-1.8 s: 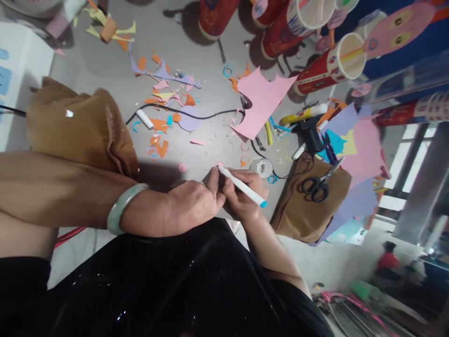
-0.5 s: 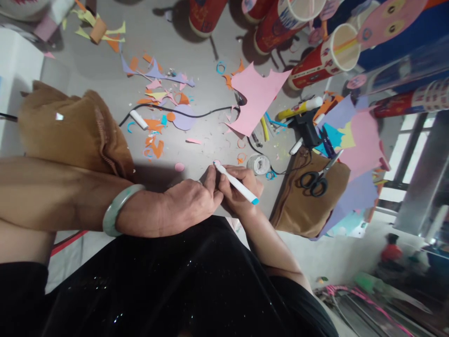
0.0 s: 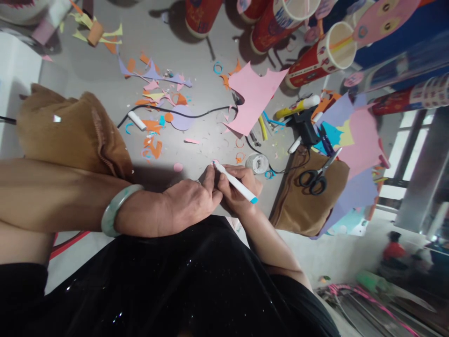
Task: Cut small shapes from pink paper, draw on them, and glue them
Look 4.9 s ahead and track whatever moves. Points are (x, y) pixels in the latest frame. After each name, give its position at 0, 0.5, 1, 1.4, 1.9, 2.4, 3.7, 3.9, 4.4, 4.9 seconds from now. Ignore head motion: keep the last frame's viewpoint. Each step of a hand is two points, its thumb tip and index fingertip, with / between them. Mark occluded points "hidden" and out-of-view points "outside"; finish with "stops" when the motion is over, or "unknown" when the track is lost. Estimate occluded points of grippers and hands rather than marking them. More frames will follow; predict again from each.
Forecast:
white marker with blue end: (236, 183) (237, 184) (237, 185) (238, 185) (237, 184) (238, 184) (239, 186) (239, 186) (240, 187) (248, 180)
left hand: (202, 192)/(220, 182) (205, 193)/(218, 181) (205, 192)/(220, 181) (205, 193)/(217, 182) (204, 192)/(216, 182) (204, 191)/(217, 182) (204, 192)/(219, 183) (204, 191)/(221, 182) (204, 193)/(221, 182) (205, 192)/(209, 187)
right hand: (220, 172)/(225, 173) (221, 173)/(226, 173) (221, 174)/(226, 176) (221, 174)/(227, 176) (222, 173)/(226, 175) (224, 172)/(228, 174) (224, 175)/(229, 178) (224, 176)/(229, 178) (222, 177)/(227, 178) (231, 173)/(237, 171)

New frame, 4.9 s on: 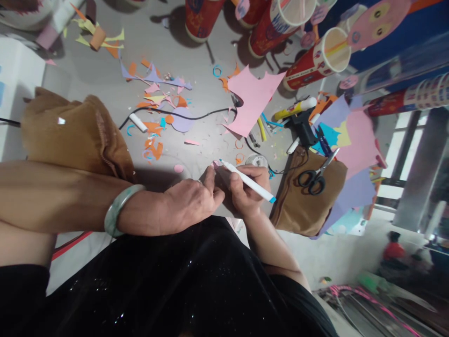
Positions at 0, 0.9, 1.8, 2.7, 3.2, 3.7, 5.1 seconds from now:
left hand: (205, 193)/(209, 188) (203, 190)/(217, 181) stops
right hand: (231, 173)/(236, 172) (226, 172)/(232, 171) (224, 172)/(227, 171) stops

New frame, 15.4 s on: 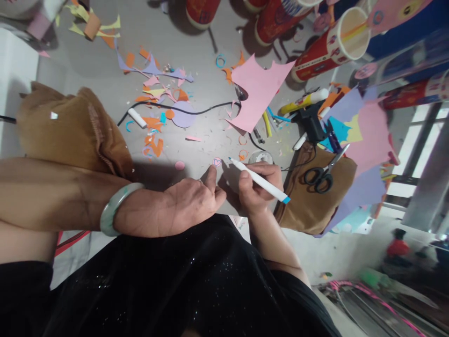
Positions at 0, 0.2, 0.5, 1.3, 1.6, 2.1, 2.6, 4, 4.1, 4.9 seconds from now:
white marker with blue end: (260, 181) (262, 181) (265, 179) (222, 172) (202, 164) (216, 167) (197, 148) (233, 172) (233, 173) (256, 178)
small pink paper circle: (217, 162) (217, 162) (217, 162) (210, 157) (184, 147) (187, 156) (174, 148) (181, 153) stops
small pink paper circle: (180, 165) (180, 165) (180, 165) (180, 165) hidden hidden hidden (211, 160) stops
left hand: (206, 194)/(210, 189) (203, 193)/(210, 188) (201, 186)/(212, 179) unknown
right hand: (242, 170)/(246, 169) (244, 171)/(249, 169) (246, 170)/(253, 165) (217, 175)/(202, 161) (198, 172)/(182, 159) (205, 169)/(189, 160) (184, 155)/(174, 144) (222, 172)/(213, 167) (222, 173)/(213, 167) (242, 174)/(238, 157)

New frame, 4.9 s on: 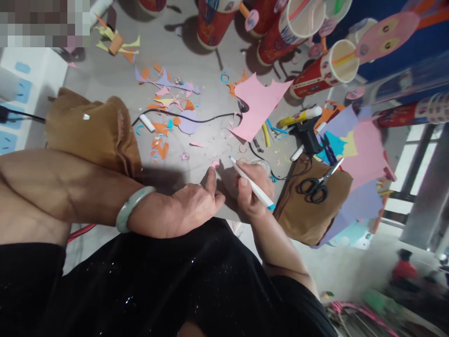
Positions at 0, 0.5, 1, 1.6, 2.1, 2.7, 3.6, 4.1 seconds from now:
white marker with blue end: (253, 183) (243, 182) (238, 179) (237, 184) (235, 184) (235, 183) (237, 184) (238, 185)
left hand: (207, 201)/(215, 190) (208, 200)/(214, 191) (208, 198)/(219, 186) (210, 204)/(224, 184) (210, 198)/(224, 183) (207, 199)/(223, 185) (208, 200)/(217, 187) (208, 198)/(218, 187)
right hand: (240, 180)/(237, 164) (228, 179)/(233, 172) (226, 176)/(230, 170) (222, 178)/(227, 176) (220, 178)/(224, 176) (221, 177)/(223, 176) (224, 175)/(227, 175) (224, 176)/(228, 177)

